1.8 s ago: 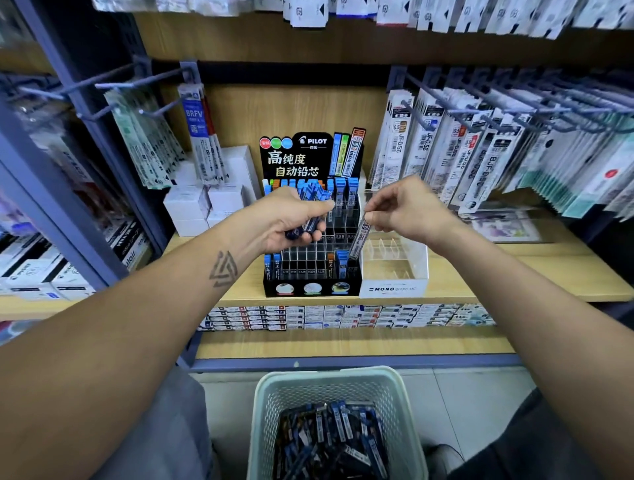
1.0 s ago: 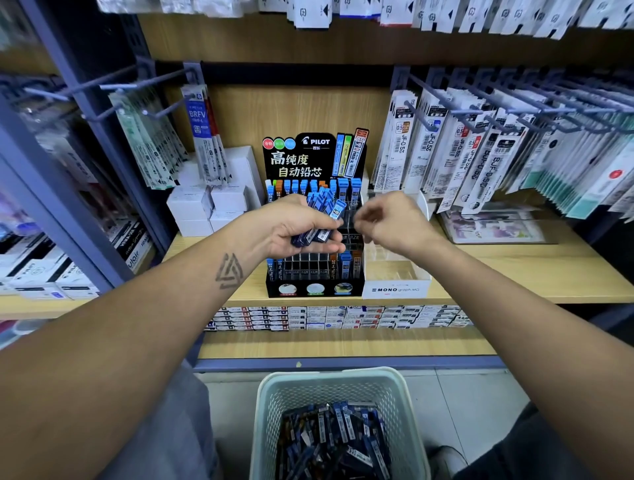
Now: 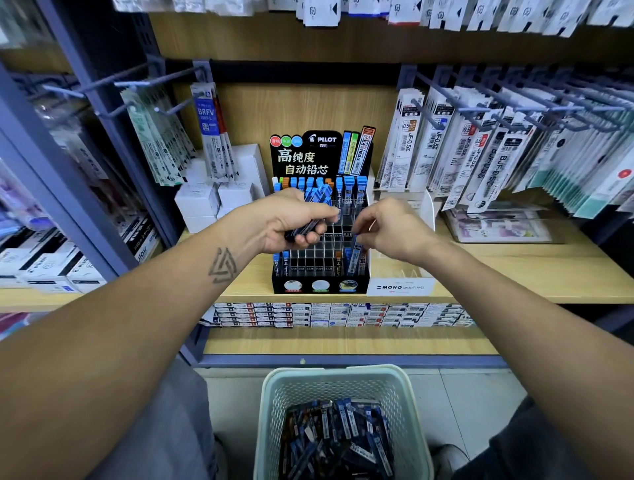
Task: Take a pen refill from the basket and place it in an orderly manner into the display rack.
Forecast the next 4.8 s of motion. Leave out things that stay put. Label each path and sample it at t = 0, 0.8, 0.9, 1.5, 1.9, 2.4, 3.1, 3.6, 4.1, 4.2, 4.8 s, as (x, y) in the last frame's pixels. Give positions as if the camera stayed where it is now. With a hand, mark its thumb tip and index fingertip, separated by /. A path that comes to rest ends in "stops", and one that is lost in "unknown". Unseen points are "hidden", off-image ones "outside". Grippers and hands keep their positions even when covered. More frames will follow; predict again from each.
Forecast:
bunch of blue-capped refill cases: (311, 210) (315, 215) (316, 216) (312, 225) (309, 208) (311, 206) (308, 218) (310, 214) (312, 220) (313, 223) (314, 217)
blue-capped refill case: hidden hidden hidden (341, 231) (361, 218) (350, 227) hidden hidden hidden hidden hidden
blue-capped refill case: hidden hidden hidden hidden hidden (325, 205) (342, 221) (343, 208) (353, 222) (352, 225) hidden
left hand: (338, 216)/(334, 227) (338, 218)/(340, 229) (340, 217)/(343, 229) (337, 232)/(338, 243) (329, 213)/(322, 219) (338, 210)/(336, 216) (336, 226)/(335, 226) (337, 227)/(328, 226) (335, 220)/(337, 220) (336, 223)/(341, 224) (342, 215)/(347, 226)
right hand: (358, 239)/(352, 234) (365, 248)/(348, 251) (359, 234)/(346, 236) (356, 216)/(354, 209) (370, 203)/(368, 197) (355, 218)/(347, 213) (359, 205)/(358, 195) (356, 197)/(356, 191) (358, 205)/(354, 198) (354, 211)/(350, 204) (343, 209)/(344, 200)

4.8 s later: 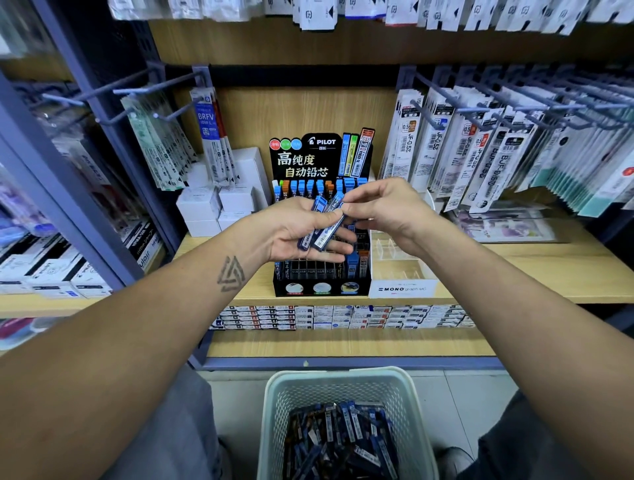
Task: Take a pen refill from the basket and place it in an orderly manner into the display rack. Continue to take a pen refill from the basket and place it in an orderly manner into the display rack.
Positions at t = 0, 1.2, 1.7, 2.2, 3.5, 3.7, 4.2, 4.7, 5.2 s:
bunch of blue-capped refill cases: (314, 220) (312, 217) (317, 231) (291, 214) hidden hidden hidden hidden hidden
blue-capped refill case: (328, 232) (351, 230) hidden hidden hidden hidden hidden hidden hidden
blue-capped refill case: hidden (324, 208) (336, 216) (313, 242) hidden hidden hidden hidden hidden
blue-capped refill case: hidden hidden hidden hidden (316, 217) (349, 202) (353, 229) stops
left hand: (342, 217)/(347, 228) (333, 215)/(337, 227) (339, 232)/(338, 236) (303, 210)/(304, 214) (323, 217)/(331, 223) (332, 217)/(337, 215) (311, 250)/(327, 247) (309, 248)/(322, 247) (315, 400)/(313, 407)
right hand: (343, 211)/(344, 202) (361, 232)/(350, 233) (347, 214)/(348, 204) (324, 223)/(325, 214) (334, 205)/(334, 195) (364, 194)/(364, 185) (357, 215)/(354, 208) (373, 219)/(355, 219) (366, 423)/(365, 419)

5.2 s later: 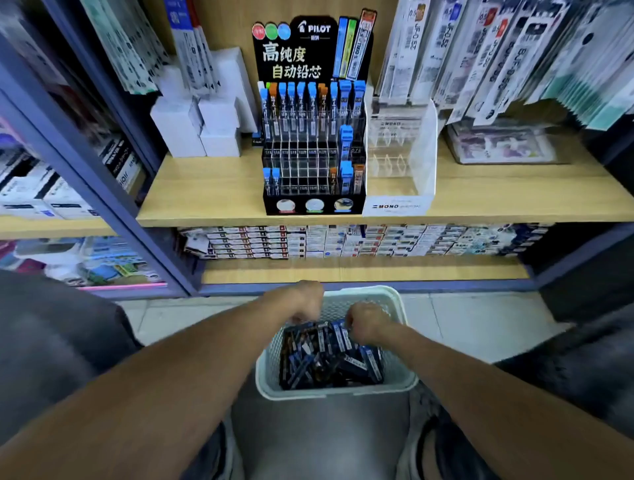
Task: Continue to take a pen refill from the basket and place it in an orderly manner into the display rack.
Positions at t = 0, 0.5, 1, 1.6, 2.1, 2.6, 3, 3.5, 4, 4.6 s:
bunch of blue- and orange-capped refill cases: hidden hidden (323, 331) (316, 331) (315, 334) (319, 313) (310, 237) (281, 146) (286, 153) (291, 151)
orange-capped refill case: hidden hidden hidden hidden hidden (349, 300) (360, 225) (336, 145) (334, 171) (333, 176)
left hand: (308, 313)/(308, 318) (324, 344)/(300, 337) (333, 331)/(320, 340) (331, 343)/(325, 330) (327, 343)/(327, 330) (332, 322)/(338, 317) (333, 247)/(334, 243) (301, 156)/(295, 142) (307, 157)/(299, 138) (313, 155)/(316, 146)
right hand: (356, 333)/(355, 331) (331, 344)/(349, 327) (324, 342)/(324, 332) (337, 348)/(332, 336) (342, 343)/(336, 335) (364, 294)/(364, 289) (374, 205)/(371, 197) (353, 129)/(351, 122) (336, 159)/(331, 156) (333, 138)/(330, 127)

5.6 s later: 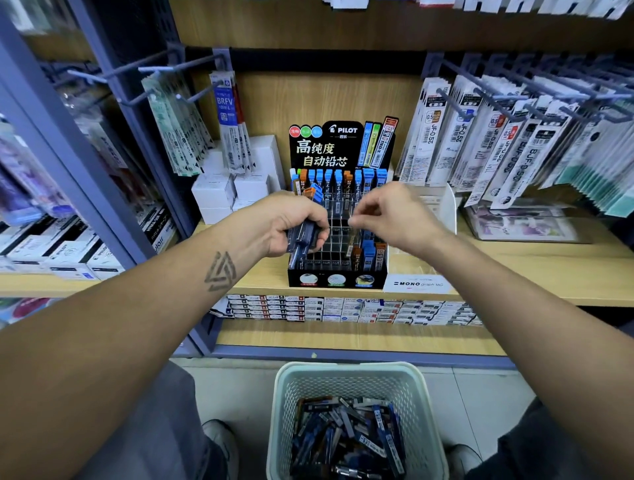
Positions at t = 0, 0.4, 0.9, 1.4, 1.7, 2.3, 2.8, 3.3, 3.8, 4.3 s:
bunch of blue- and orange-capped refill cases: (305, 230) (307, 228) (312, 228) (307, 205) (301, 212) (300, 200) (280, 215) (264, 219) (271, 220) (271, 224)
orange-capped refill case: (352, 240) (344, 255) stops
blue-capped refill case: hidden hidden (305, 256) (318, 249) (345, 226) (364, 194) (317, 247) (309, 252) stops
left hand: (323, 232)/(322, 223) (326, 230)/(326, 220) (332, 229)/(334, 220) (326, 201)/(322, 191) (320, 209)/(317, 205) (320, 204)/(312, 190) (299, 220)/(297, 211) (284, 225)/(281, 213) (287, 224)/(284, 210) (291, 231)/(290, 223)
right hand: (349, 220)/(354, 222) (333, 239)/(339, 237) (344, 228)/(338, 224) (325, 278)/(320, 259) (343, 253)/(344, 252) (353, 200)/(355, 192) (317, 230)/(314, 231) (311, 230)/(314, 229) (298, 241)/(321, 239) (310, 220)/(315, 231)

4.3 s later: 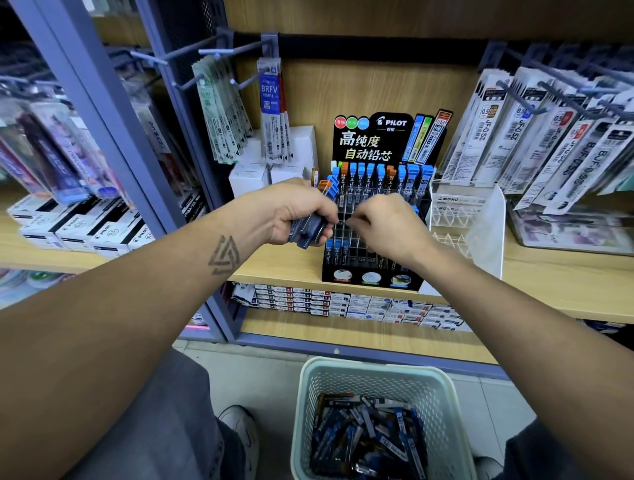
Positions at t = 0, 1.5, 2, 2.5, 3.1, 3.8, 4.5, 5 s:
bunch of blue- and orange-capped refill cases: (313, 217) (368, 215) (377, 201) (377, 202) (377, 205) (377, 208) (374, 222) (379, 219)
blue-capped refill case: hidden (426, 178) (417, 194) (429, 215) (416, 228) (413, 223) hidden hidden
blue-capped refill case: hidden hidden hidden hidden hidden hidden (386, 214) (407, 202)
left hand: (332, 224)/(332, 216) (391, 223)/(397, 214) (399, 204)/(398, 197) (398, 207)/(395, 201) (398, 210)/(396, 202) (399, 215)/(400, 206) (407, 227)/(405, 219) (419, 216)/(414, 216)
right hand: (351, 214)/(355, 226) (447, 165)/(452, 163) (430, 191)/(429, 171) (436, 195)/(439, 189) (419, 224)/(417, 216) (431, 226)/(411, 229) (402, 197)/(406, 192) (424, 192)/(426, 184)

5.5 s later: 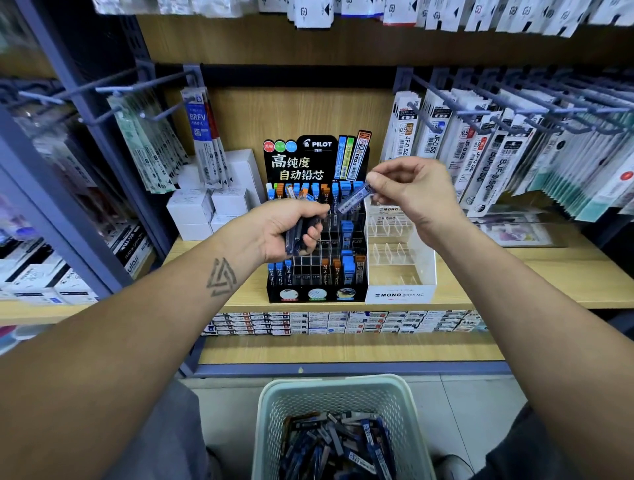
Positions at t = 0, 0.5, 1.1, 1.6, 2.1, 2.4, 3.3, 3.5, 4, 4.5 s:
bunch of blue- and orange-capped refill cases: (300, 227) (303, 223) (301, 219) (303, 221) (304, 225) (311, 234) (305, 228) (307, 228) (305, 229) (310, 235)
blue-capped refill case: hidden hidden hidden hidden hidden (325, 216) (353, 194) (351, 200) (344, 209) hidden
left hand: (330, 213)/(323, 219) (331, 217)/(324, 217) (326, 216)/(318, 214) (327, 218)/(319, 213) (329, 223)/(323, 221) (344, 233)/(342, 229) (332, 224)/(332, 221) (332, 223)/(332, 220) (331, 224)/(333, 221) (342, 232)/(342, 226)
right hand: (370, 182)/(373, 176) (370, 179)/(370, 175) (356, 174)/(354, 167) (347, 200)/(344, 194) (351, 202)/(345, 204) (341, 198)/(330, 190) (366, 180)/(362, 170) (361, 185)/(356, 177) (347, 210)/(343, 206) (339, 198)/(329, 188)

